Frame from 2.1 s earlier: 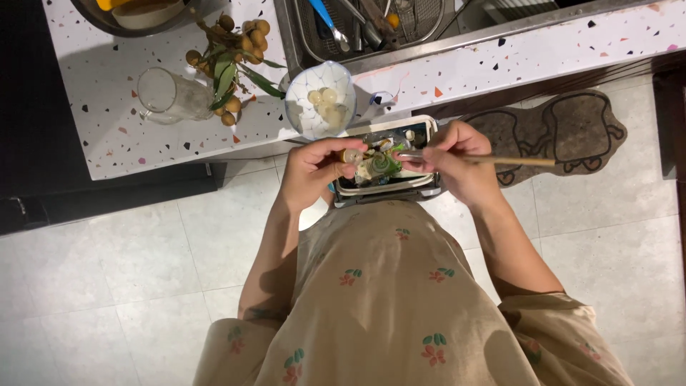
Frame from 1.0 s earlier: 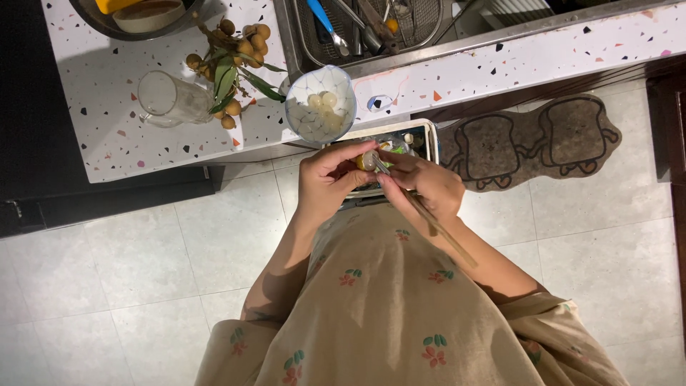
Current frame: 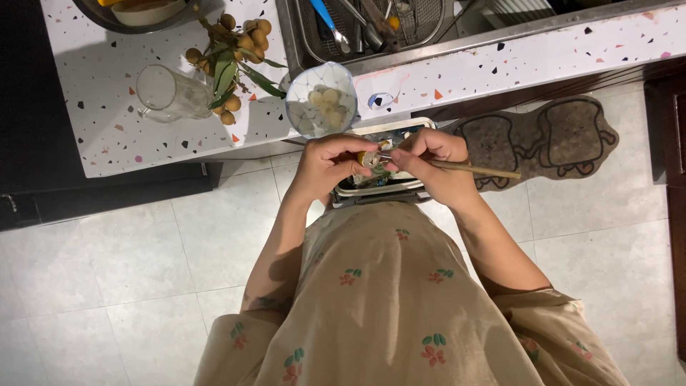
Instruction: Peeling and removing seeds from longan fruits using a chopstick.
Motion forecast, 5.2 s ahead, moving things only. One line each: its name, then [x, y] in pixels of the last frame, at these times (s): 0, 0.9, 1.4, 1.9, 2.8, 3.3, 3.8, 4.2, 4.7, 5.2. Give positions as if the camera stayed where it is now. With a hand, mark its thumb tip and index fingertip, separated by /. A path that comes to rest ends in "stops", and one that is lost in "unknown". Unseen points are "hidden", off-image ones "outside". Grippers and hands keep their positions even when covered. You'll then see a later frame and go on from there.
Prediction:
wooden chopstick with metal tip: [450, 166] [436, 152] [432, 140] [423, 157] [435, 142] [433, 176] [430, 183] [428, 168] [413, 148] [403, 134]
longan fruit: [368, 159] [364, 143] [374, 147] [373, 153] [376, 157] [372, 165] [379, 158] [380, 155] [367, 146] [357, 143]
left hand: [362, 165]/[371, 147] [367, 157]/[372, 129] [370, 152]/[373, 133] [366, 153]/[371, 140] [365, 163]/[366, 149] [366, 171]/[365, 159] [374, 168]/[372, 157] [374, 166]/[376, 146] [360, 149]/[355, 132] [351, 147]/[343, 129]
right hand: [400, 155]/[414, 164] [402, 136]/[395, 135] [385, 141]/[385, 135] [383, 150]/[378, 142] [391, 134]/[389, 138] [399, 166]/[398, 168] [391, 164]/[388, 154] [386, 159]/[389, 150] [375, 151]/[377, 141] [368, 139]/[363, 129]

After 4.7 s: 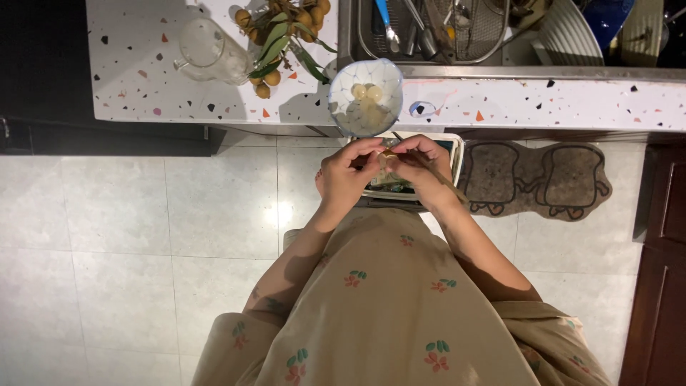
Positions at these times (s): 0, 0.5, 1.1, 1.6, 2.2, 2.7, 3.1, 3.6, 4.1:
wooden chopstick with metal tip: [431, 168] [424, 152] [412, 149] [402, 105] [429, 125] [441, 146] [438, 148] [417, 146] [415, 148]
longan fruit: [386, 155] [376, 150] [374, 144] [376, 96] hidden hidden hidden hidden hidden
longan fruit: hidden hidden hidden hidden hidden hidden [271, 65] [262, 78] [257, 82]
longan bunch with leaves: [278, 34] [278, 34] [278, 34] [278, 34] [278, 34] [269, 24] [269, 17] [272, 31] [274, 30]
left hand: [379, 157]/[378, 139] [370, 153]/[368, 134] [365, 154]/[366, 134] [360, 156]/[361, 148] [292, 109]/[287, 95] [273, 71]/[269, 70] [275, 70]/[267, 57] [253, 74]/[257, 70] [266, 71]/[263, 73]
right hand: [392, 162]/[397, 153] [388, 148]/[385, 137] [374, 148]/[376, 139] [372, 103]/[377, 84] [404, 109]/[403, 98] [419, 128]/[416, 120] [413, 130]/[411, 122] [391, 128]/[387, 121] [389, 131]/[385, 123]

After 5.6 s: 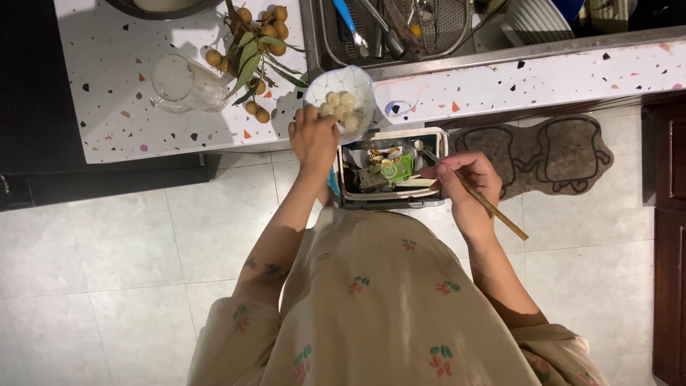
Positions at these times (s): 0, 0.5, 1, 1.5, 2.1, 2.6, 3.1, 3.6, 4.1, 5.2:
wooden chopstick with metal tip: [473, 192] [486, 195] [485, 209] [486, 253] [487, 255] [476, 260] [465, 258] [455, 236] [488, 233] [480, 228]
longan fruit: hidden hidden [393, 166] [406, 193] [410, 200] [405, 194] [402, 187] [405, 184] [408, 183] [400, 187]
left hand: [336, 129]/[336, 125] [344, 142]/[342, 140] [395, 180]/[399, 138] [404, 213]/[408, 170] [411, 221]/[409, 180] [411, 216]/[406, 178] [408, 206]/[404, 170] [409, 201]/[408, 166] [405, 194]/[412, 164] [400, 205]/[407, 170]
right hand: [442, 168]/[446, 165] [455, 167]/[458, 165] [446, 180]/[454, 179] [445, 217]/[457, 221] [457, 220]/[467, 226] [438, 215]/[453, 231] [419, 215]/[436, 222] [424, 214]/[442, 217] [448, 207]/[454, 207] [440, 209]/[448, 212]

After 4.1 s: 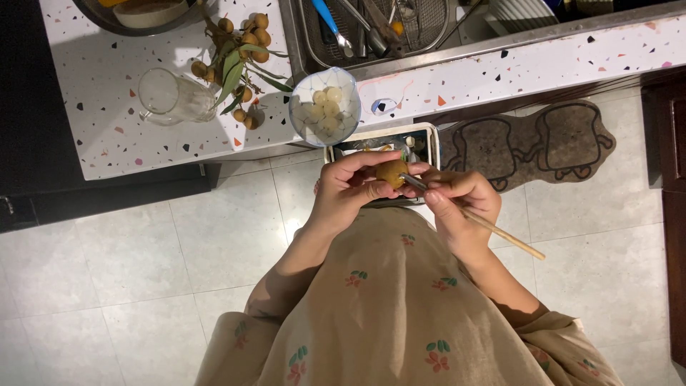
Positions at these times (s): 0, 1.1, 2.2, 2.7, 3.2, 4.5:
wooden chopstick with metal tip: [473, 217] [467, 213] [464, 217] [462, 208] [460, 197] [449, 190]
longan fruit: [391, 173] [384, 177] [367, 157] [373, 167] [371, 162] [364, 144]
left hand: [390, 184]/[395, 154] [384, 195]/[389, 160] [366, 168]/[372, 140] [375, 181]/[375, 149] [377, 176]/[376, 144] [351, 150]/[363, 130]
right hand: [432, 193]/[438, 193] [425, 197]/[434, 199] [417, 193]/[427, 198] [412, 183]/[422, 187] [408, 173]/[416, 179] [402, 151]/[398, 149]

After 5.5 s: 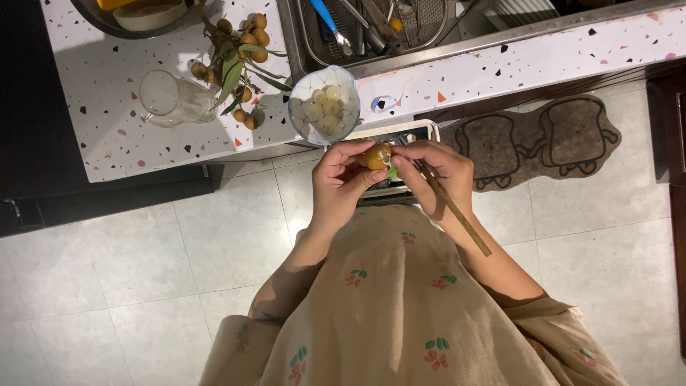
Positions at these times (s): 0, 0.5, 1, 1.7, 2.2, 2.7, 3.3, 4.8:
wooden chopstick with metal tip: [452, 207] [451, 214] [460, 198] [445, 215] [464, 201] [447, 221] [467, 207] [441, 220]
longan fruit: [376, 157] [382, 161] [386, 160] [387, 161] [385, 165] [384, 169] [384, 170] [386, 163]
left hand: [382, 174]/[372, 145] [387, 176]/[377, 153] [385, 173]/[385, 139] [386, 172]/[388, 143] [385, 177]/[387, 153] [384, 179]/[386, 157] [381, 180]/[382, 159] [382, 176]/[374, 158]

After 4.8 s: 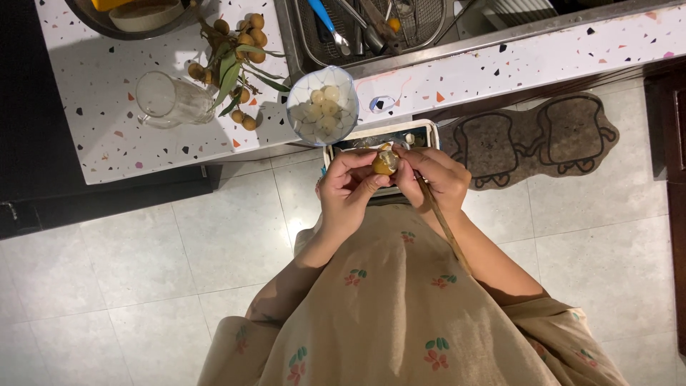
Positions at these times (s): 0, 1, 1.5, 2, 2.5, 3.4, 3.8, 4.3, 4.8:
wooden chopstick with metal tip: [442, 220] [461, 221] [464, 213] [464, 211] [458, 207] [460, 196] [452, 218] [453, 219] [465, 190]
longan fruit: [386, 163] [385, 167] [384, 162] [386, 166] [383, 166] [386, 162] [389, 170] [389, 171] [359, 151]
left hand: [382, 176]/[374, 158] [376, 173]/[381, 152] [387, 186]/[379, 148] [387, 180]/[385, 150] [385, 176]/[388, 150] [381, 175]/[382, 149] [384, 178]/[389, 151] [387, 182]/[387, 156] [359, 166]/[350, 141]
right hand: [401, 160]/[401, 148] [405, 164]/[403, 161] [403, 163]/[403, 159] [406, 161]/[406, 156] [397, 166]/[396, 159] [401, 167]/[399, 151] [397, 163]/[397, 155] [402, 159]/[403, 155] [413, 149]/[410, 145]

